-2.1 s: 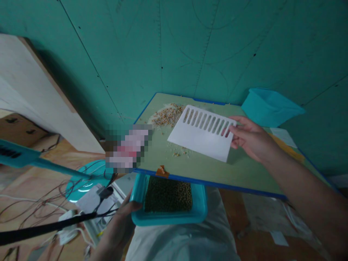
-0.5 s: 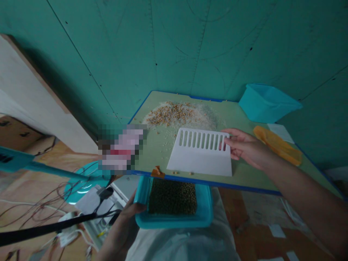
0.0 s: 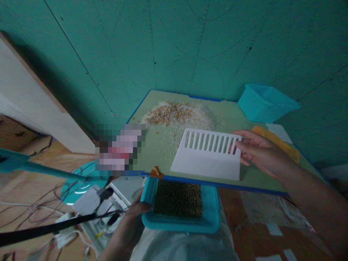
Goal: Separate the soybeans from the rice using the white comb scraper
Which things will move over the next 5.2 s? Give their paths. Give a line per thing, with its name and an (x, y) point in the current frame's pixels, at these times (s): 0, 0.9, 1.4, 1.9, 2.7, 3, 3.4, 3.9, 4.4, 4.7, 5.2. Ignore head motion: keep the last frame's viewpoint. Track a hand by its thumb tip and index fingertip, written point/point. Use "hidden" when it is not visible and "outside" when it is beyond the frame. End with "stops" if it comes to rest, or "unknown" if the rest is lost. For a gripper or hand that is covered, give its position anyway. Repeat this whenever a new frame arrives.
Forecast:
white comb scraper: (208, 154) (203, 135) (204, 137) (201, 140) (200, 147) (199, 149) (200, 156) (203, 143) (188, 146) (206, 140) (207, 127)
left hand: (150, 205)/(153, 185) (150, 205)/(153, 180) (152, 201)/(155, 183) (151, 201)/(154, 178) (152, 204)/(155, 179) (152, 204)/(155, 178) (152, 204)/(155, 180) (151, 203)/(153, 180) (149, 207)/(154, 183) (149, 207)/(151, 182) (148, 206)/(152, 186)
right hand: (233, 143)/(231, 137) (223, 127)/(224, 122) (224, 128)/(223, 125) (220, 131)/(219, 126) (219, 135)/(217, 132) (218, 137)/(216, 134) (218, 141)/(216, 138) (234, 147)/(235, 144) (209, 144)/(210, 143) (227, 139)/(229, 137) (227, 125)/(229, 122)

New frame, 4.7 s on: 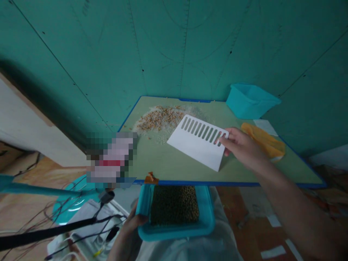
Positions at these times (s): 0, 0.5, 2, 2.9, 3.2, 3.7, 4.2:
white comb scraper: (198, 141) (197, 129) (191, 129) (191, 142) (197, 157) (185, 129) (170, 133)
teal tray of beans: (175, 210) (174, 211) (170, 210) (169, 209) (171, 210) (170, 210) (155, 207)
left hand: (147, 216)/(148, 190) (146, 215)/(149, 193) (143, 217)/(145, 191) (141, 218)/(143, 191) (143, 218)/(145, 192) (141, 219)/(144, 192) (126, 217)/(126, 193)
right hand: (217, 139)/(219, 137) (216, 126)/(218, 122) (208, 124)/(210, 121) (210, 134)/(210, 130) (215, 145)/(214, 144) (205, 124)/(207, 121) (188, 125)/(187, 121)

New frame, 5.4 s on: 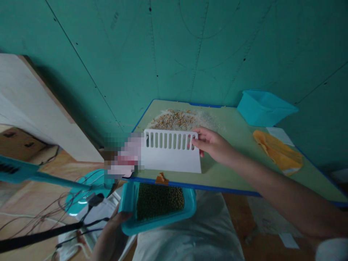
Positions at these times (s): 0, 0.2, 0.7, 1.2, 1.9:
white comb scraper: (172, 151) (177, 150) (217, 119) (173, 159) (201, 143)
teal tray of beans: (158, 206) (157, 205) (167, 207) (176, 210) (177, 210)
left hand: (132, 209)/(134, 189) (134, 209)/(135, 188) (143, 212)/(144, 188) (150, 211)/(151, 189) (151, 211)/(153, 189)
right hand: (190, 142)/(189, 138) (195, 142)/(195, 137) (242, 127)/(246, 123) (200, 180)/(191, 178) (226, 158)/(219, 157)

